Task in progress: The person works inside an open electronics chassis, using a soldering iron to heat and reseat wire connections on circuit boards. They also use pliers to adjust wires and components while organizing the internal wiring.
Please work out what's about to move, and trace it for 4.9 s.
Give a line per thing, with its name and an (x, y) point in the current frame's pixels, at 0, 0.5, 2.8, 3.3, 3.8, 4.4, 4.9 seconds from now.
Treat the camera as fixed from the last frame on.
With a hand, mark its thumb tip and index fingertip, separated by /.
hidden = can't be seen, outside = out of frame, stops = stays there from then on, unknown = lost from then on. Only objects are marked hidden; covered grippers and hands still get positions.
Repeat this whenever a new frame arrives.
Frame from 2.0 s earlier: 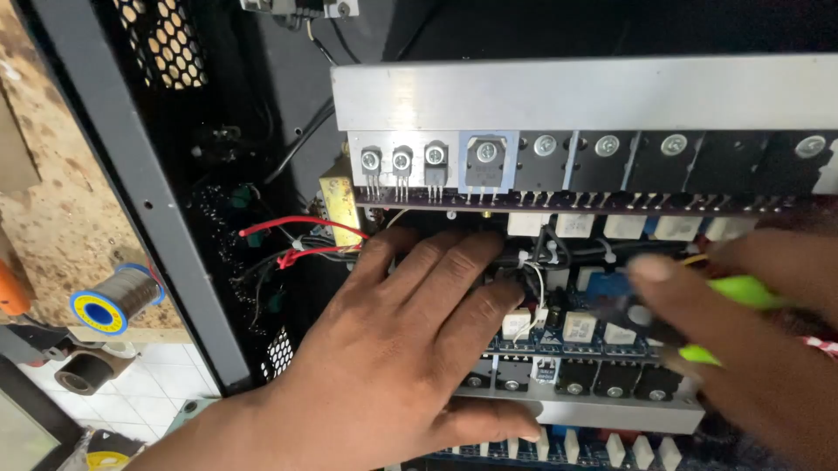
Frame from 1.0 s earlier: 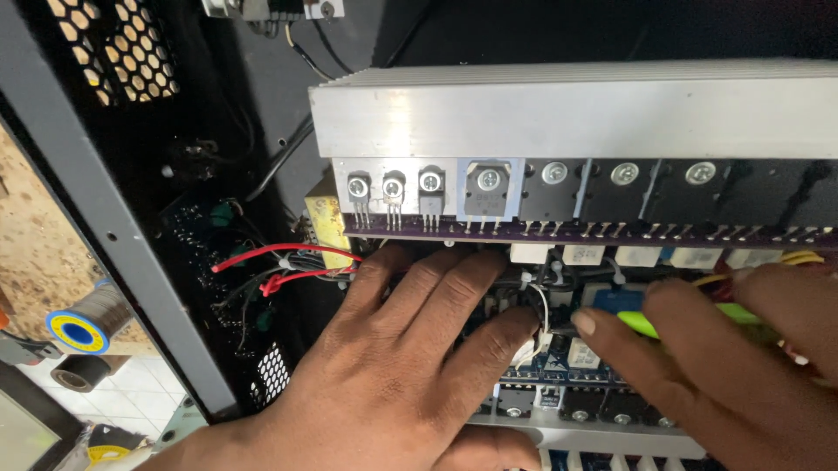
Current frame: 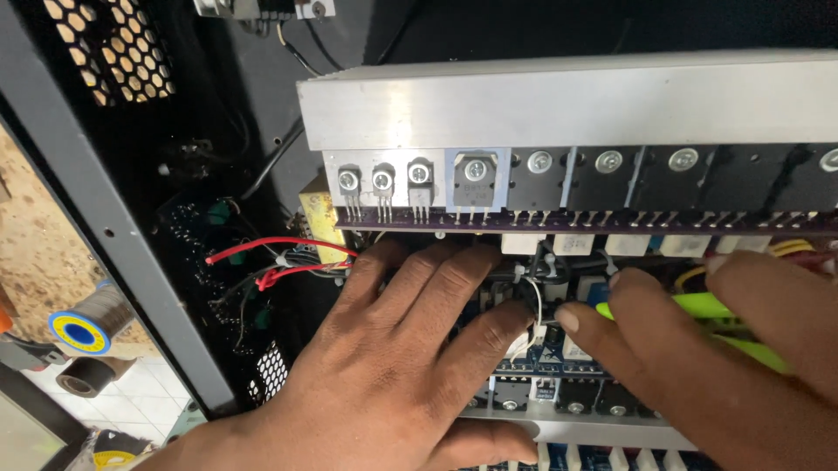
green-handled cutting pliers: (681, 307) (653, 303) hidden (654, 301) (705, 298) (710, 298) (695, 299)
left hand: (545, 452)/(523, 304) (551, 455)/(528, 299) (543, 452)/(538, 295) stops
right hand: (652, 367)/(567, 310) (622, 443)/(577, 359) unknown

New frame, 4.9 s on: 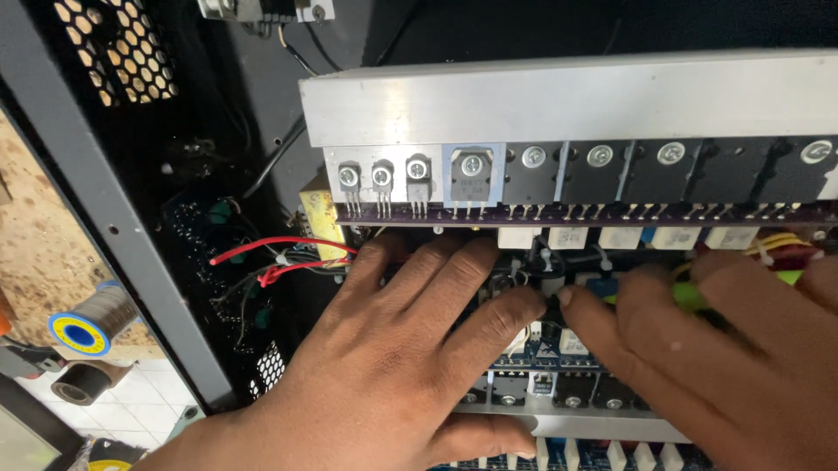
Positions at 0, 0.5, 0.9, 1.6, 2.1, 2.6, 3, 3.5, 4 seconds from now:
green-handled cutting pliers: (685, 296) (699, 294) (684, 301) (677, 310) (689, 311) (701, 298) (717, 280) outside hidden
left hand: (539, 446)/(532, 294) (542, 443)/(532, 292) (547, 443)/(535, 291) (547, 420)/(512, 298) (562, 428)/(509, 307) outside/(504, 347) unknown
right hand: (677, 413)/(575, 322) (653, 454)/(589, 324) (660, 400)/(594, 306) (642, 409)/(622, 297) (623, 469)/(628, 286) (739, 417)/(661, 320) (735, 323)/(745, 297) outside unknown

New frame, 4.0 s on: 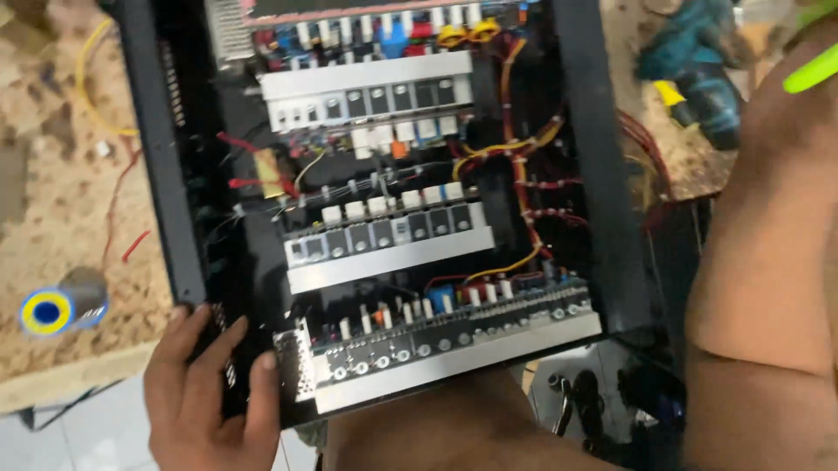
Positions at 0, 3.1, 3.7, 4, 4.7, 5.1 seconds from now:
white cable tie: hidden hidden (371, 160) (349, 165) (320, 217) (380, 227)
left hand: (260, 351)/(237, 323) (254, 332)/(258, 315) (283, 305)/(286, 308) (308, 309)/(307, 308) (327, 298)/(325, 296) (322, 295)/(323, 299)

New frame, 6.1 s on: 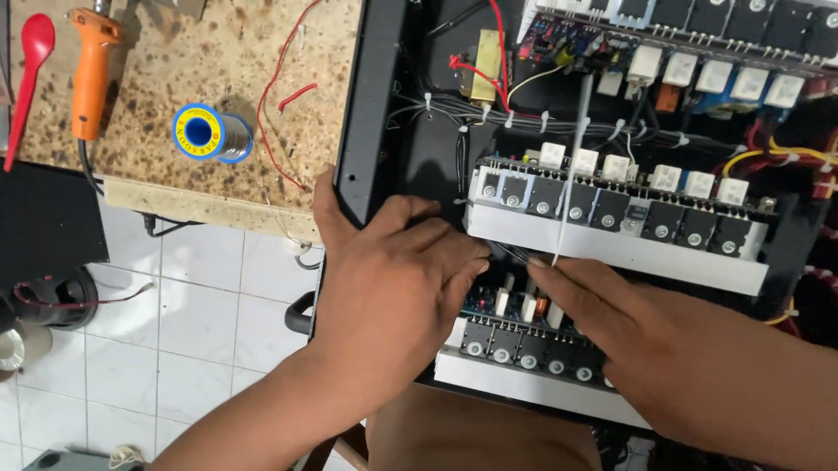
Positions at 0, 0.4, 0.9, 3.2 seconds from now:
white cable tie: (572, 170) (551, 185) outside hidden
left hand: (474, 260)/(480, 258) (475, 267)/(481, 261) (493, 274)/(488, 282) (392, 111)/(416, 100)
right hand: (610, 374)/(537, 275) (607, 357)/(533, 280) outside (772, 249)/(780, 265)

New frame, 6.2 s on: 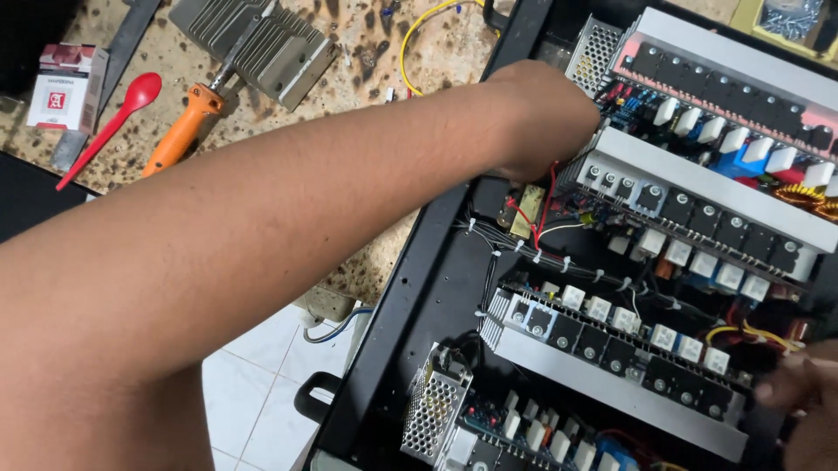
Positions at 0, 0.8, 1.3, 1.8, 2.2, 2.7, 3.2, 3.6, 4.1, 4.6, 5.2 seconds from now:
white cable tie: hidden outside outside outside outside outside outside outside outside (815, 199) (623, 305)
left hand: (520, 133)/(519, 151) (505, 162)/(532, 184) (487, 167)/(502, 159) (481, 164)/(493, 165) (464, 234)/(473, 168) (509, 251)/(471, 198) (553, 229)/(515, 209) (653, 276)/(595, 276) (655, 285)/(630, 292) (633, 282)/(607, 286) (618, 273)/(590, 288)
right hand: (768, 402)/(785, 371) (825, 358)/(800, 341) (836, 365)/(789, 351) outside/(801, 355) outside/(807, 356) outside outside outside outside (817, 313)/(818, 283) (703, 343)/(669, 331)

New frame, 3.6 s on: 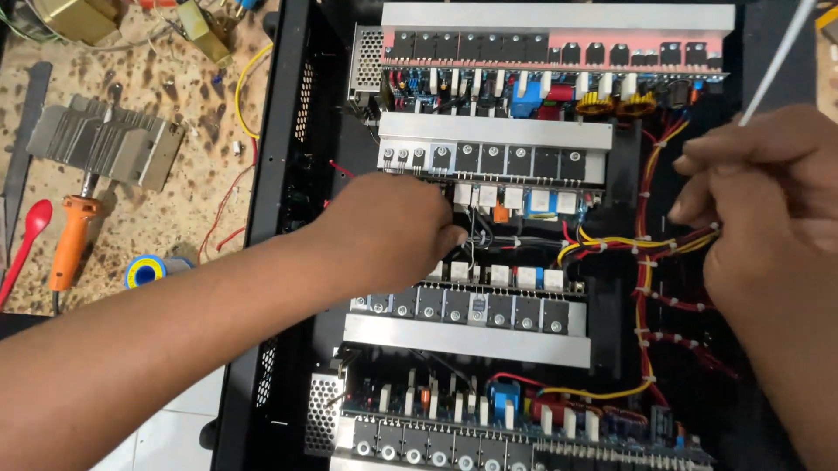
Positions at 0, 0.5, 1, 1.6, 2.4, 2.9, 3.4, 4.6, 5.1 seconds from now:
white cable tie: (778, 59) (751, 82) (541, 119) (467, 263) (452, 283) (473, 249) (475, 248) (527, 156) (508, 187)
left hand: (458, 231)/(417, 247) (470, 237)/(464, 249) (456, 241)/(447, 251) (448, 237)/(434, 258) (454, 238)/(418, 265) (447, 237)/(427, 260) (447, 237)/(433, 256) (454, 246)/(404, 256) (450, 234)/(451, 219)
right hand: (729, 151)/(705, 145) (697, 193)/(666, 170) (582, 215)/(574, 189) (531, 274)/(514, 272) (529, 289)/(510, 271) (537, 278)/(494, 240) (524, 270)/(495, 276) (544, 223)/(592, 183) (530, 220)/(557, 177)

